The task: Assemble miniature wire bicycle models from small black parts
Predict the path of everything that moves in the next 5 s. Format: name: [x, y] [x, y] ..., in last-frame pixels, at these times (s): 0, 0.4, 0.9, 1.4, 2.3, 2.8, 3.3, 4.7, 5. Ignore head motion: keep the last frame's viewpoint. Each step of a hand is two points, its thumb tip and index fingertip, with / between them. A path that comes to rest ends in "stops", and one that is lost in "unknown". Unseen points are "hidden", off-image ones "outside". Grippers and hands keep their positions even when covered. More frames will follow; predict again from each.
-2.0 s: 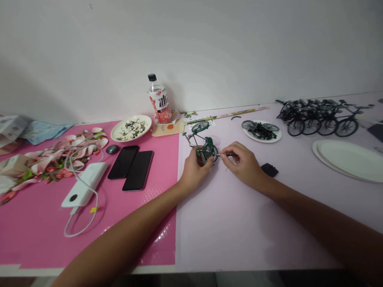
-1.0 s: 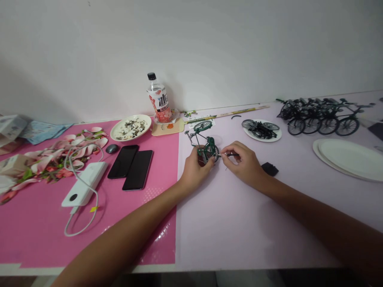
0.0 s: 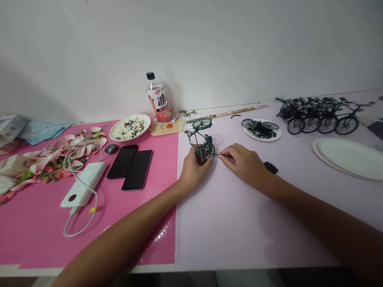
right hand: [221, 156]/[224, 158] [222, 156]/[226, 158] [222, 155]/[230, 160] [223, 158]/[227, 157] [223, 155]/[229, 160] [223, 154]/[233, 160] [223, 157]/[227, 157] [222, 155]/[234, 161] [222, 154]/[234, 161]

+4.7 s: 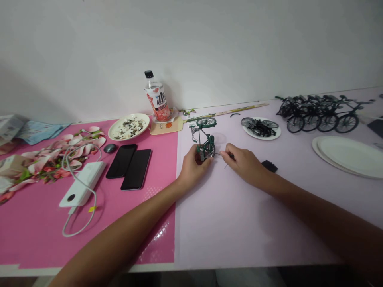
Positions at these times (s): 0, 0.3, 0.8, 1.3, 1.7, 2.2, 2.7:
green miniature bicycle: [205, 140] [205, 140] [206, 142] [211, 147] [215, 152] [216, 160] [217, 145]
small black screwdriver: [228, 154] [228, 154] [234, 151] [236, 137] [246, 136] [242, 141] [249, 137]
left hand: [213, 159]/[207, 152] [214, 159]/[207, 152] [215, 152]/[207, 152] [214, 154]/[208, 158] [209, 154]/[208, 161] [207, 159]/[209, 164] [208, 146]/[205, 148]
right hand: [221, 154]/[233, 160] [222, 153]/[234, 160] [225, 149]/[234, 161] [238, 136]/[237, 145] [245, 133]/[243, 143] [226, 146]/[239, 147] [229, 142]/[244, 142]

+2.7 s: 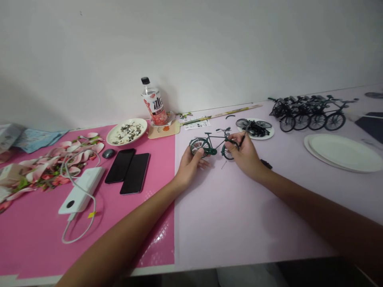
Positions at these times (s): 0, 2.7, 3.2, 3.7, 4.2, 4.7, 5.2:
green miniature bicycle: [214, 146] hidden hidden hidden [357, 115] [351, 117] [351, 117]
small black screwdriver: [243, 138] hidden hidden hidden outside [335, 115] [294, 120]
left hand: [205, 147]/[202, 150] [209, 166]/[208, 155] [209, 163]/[207, 154] [210, 164]/[207, 155] [211, 165]/[209, 157] [209, 165]/[209, 158] [207, 163]/[208, 158]

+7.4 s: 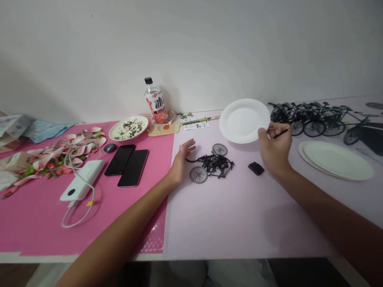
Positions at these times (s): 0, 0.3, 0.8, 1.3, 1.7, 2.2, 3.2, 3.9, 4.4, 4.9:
small black screwdriver: [281, 133] [286, 131] outside [380, 145] hidden hidden [233, 147] [223, 151] [229, 147] [226, 149]
white paper plate: [245, 121] [248, 120] [323, 129] [335, 159] stops
left hand: [180, 144]/[194, 140] [182, 145]/[198, 142] [186, 147]/[199, 147] [188, 147]/[198, 147] [188, 147]/[198, 147] [188, 148]/[199, 147] [190, 149]/[201, 148] [199, 154]/[205, 151] [202, 157]/[206, 152] [202, 157]/[206, 153]
right hand: [260, 129]/[275, 133] [263, 128]/[282, 130] [335, 136]/outside [345, 145]/[365, 157] [285, 107]/[270, 121] [214, 179]/[215, 155] [221, 152]/[231, 153] [214, 168]/[222, 160] [215, 162]/[226, 156] [210, 175]/[214, 151]

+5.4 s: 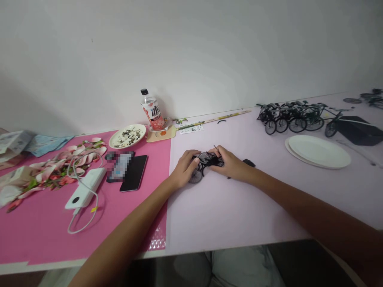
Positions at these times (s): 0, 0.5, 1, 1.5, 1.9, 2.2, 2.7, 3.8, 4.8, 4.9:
small black screwdriver: [217, 150] [215, 153] [226, 147] [222, 152] [221, 151] [220, 150] [218, 149] [219, 150] [235, 140] [235, 139]
left hand: [198, 158]/[202, 153] [199, 159]/[202, 153] [207, 178]/[206, 154] [207, 180]/[205, 151] [205, 180]/[202, 149] [204, 179]/[201, 149] [205, 174]/[201, 149] stops
right hand: [210, 167]/[218, 159] [209, 175]/[214, 159] [210, 158]/[223, 152] [208, 166]/[218, 157] [209, 166]/[210, 149] [208, 173]/[209, 148] [207, 163]/[217, 156] [213, 170]/[218, 157] [219, 147]/[232, 146] [219, 147]/[232, 145]

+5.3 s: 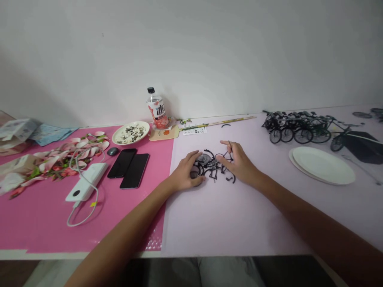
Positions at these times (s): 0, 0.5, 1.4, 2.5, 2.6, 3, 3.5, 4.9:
small black screwdriver: [230, 147] [223, 157] [229, 154] [229, 151] [230, 149] [228, 150] [230, 154] [225, 161]
left hand: [205, 179]/[204, 153] [202, 180]/[204, 154] [201, 169]/[203, 154] stops
right hand: [217, 158]/[226, 154] [216, 166]/[224, 163] [225, 175]/[227, 161] [219, 162]/[226, 159] [219, 160]/[228, 159] [221, 157]/[230, 158] [223, 153]/[232, 160] [218, 161]/[216, 164]

